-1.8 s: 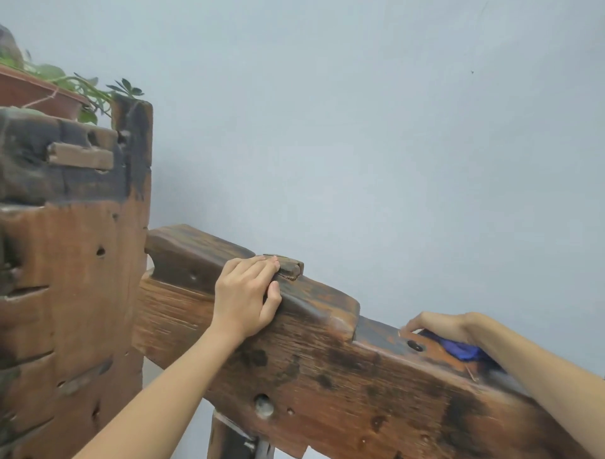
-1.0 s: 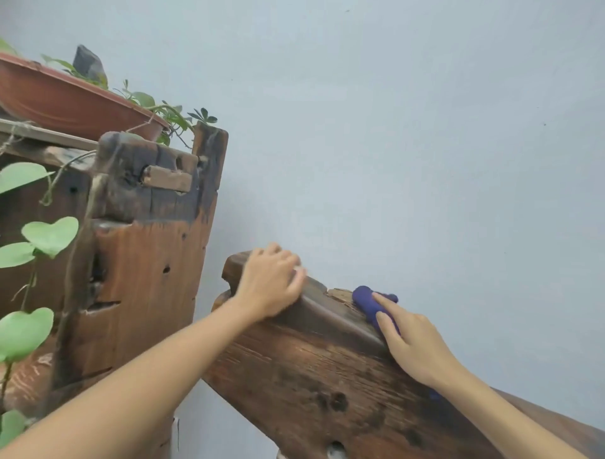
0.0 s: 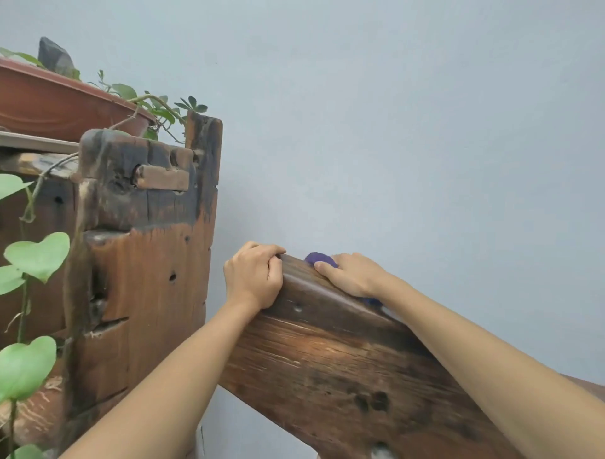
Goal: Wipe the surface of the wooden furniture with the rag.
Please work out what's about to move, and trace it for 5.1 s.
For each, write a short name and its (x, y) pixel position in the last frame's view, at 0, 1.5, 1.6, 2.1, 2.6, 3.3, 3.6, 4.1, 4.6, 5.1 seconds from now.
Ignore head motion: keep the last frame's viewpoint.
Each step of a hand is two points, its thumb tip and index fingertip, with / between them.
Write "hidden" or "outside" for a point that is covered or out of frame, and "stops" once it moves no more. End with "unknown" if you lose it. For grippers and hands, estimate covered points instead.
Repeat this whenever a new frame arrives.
purple rag: (321, 260) (327, 271) (325, 271) (390, 294) (433, 305) (231, 374) (320, 322) (444, 455) outside outside
left hand: (271, 257)/(283, 253) (276, 258)/(288, 249) (276, 257)/(289, 251) (275, 258)/(284, 253) (275, 259)/(284, 254) (277, 260)/(289, 259) (278, 261)/(289, 261) (277, 263)/(285, 265) (494, 403)/(489, 388) outside/(597, 425)
right hand: (318, 262)/(328, 275) (298, 256)/(306, 272) (291, 246)/(296, 265) (409, 332)/(390, 295) (445, 314)/(435, 298) (255, 416)/(222, 399) (330, 347)/(309, 325) outside/(439, 458) outside outside

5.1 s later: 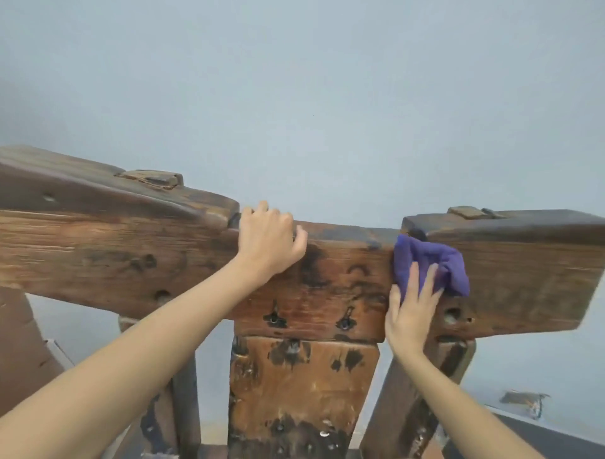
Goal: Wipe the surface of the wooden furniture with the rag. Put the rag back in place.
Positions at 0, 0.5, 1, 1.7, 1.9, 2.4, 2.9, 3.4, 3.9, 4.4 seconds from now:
purple rag: (430, 264) (456, 272) (567, 312) (585, 243) (568, 291) (416, 386) outside outside hidden hidden
left hand: (295, 230)/(276, 239) (424, 231)/(406, 234) (445, 225)/(422, 227) (438, 228)/(424, 223) (437, 231)/(422, 222) (425, 295)/(427, 287) outside outside unknown
right hand: (399, 283)/(415, 262) (475, 287)/(459, 270) (527, 305)/(546, 304) (544, 267)/(561, 242) (519, 287)/(543, 285) (435, 389)/(426, 357) outside outside unknown

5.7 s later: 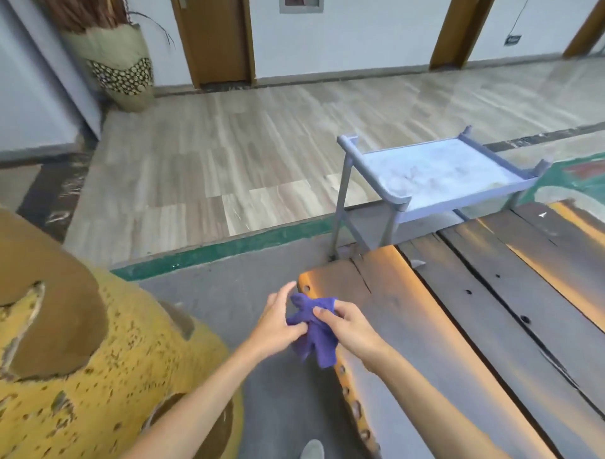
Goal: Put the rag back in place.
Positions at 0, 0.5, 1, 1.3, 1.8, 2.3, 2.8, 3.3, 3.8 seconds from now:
purple rag: (314, 328) (312, 237) (297, 140) (300, 123) (328, 90) (398, 79) (443, 117) (374, 155) (352, 186)
left hand: (305, 328)/(298, 289) (317, 228)/(313, 219) (298, 135)/(297, 134) (301, 114)/(300, 113) (337, 75)/(335, 75) (390, 98)/(394, 109) (437, 135)/(429, 154) (422, 150)/(412, 162) (373, 180)/(367, 180)
right hand: (318, 311)/(315, 321) (322, 207)/(323, 211) (300, 135)/(299, 138) (309, 115)/(306, 120) (332, 89)/(334, 92) (415, 64)/(406, 76) (463, 76)/(459, 83) (344, 154)/(348, 163) (332, 192)/(329, 187)

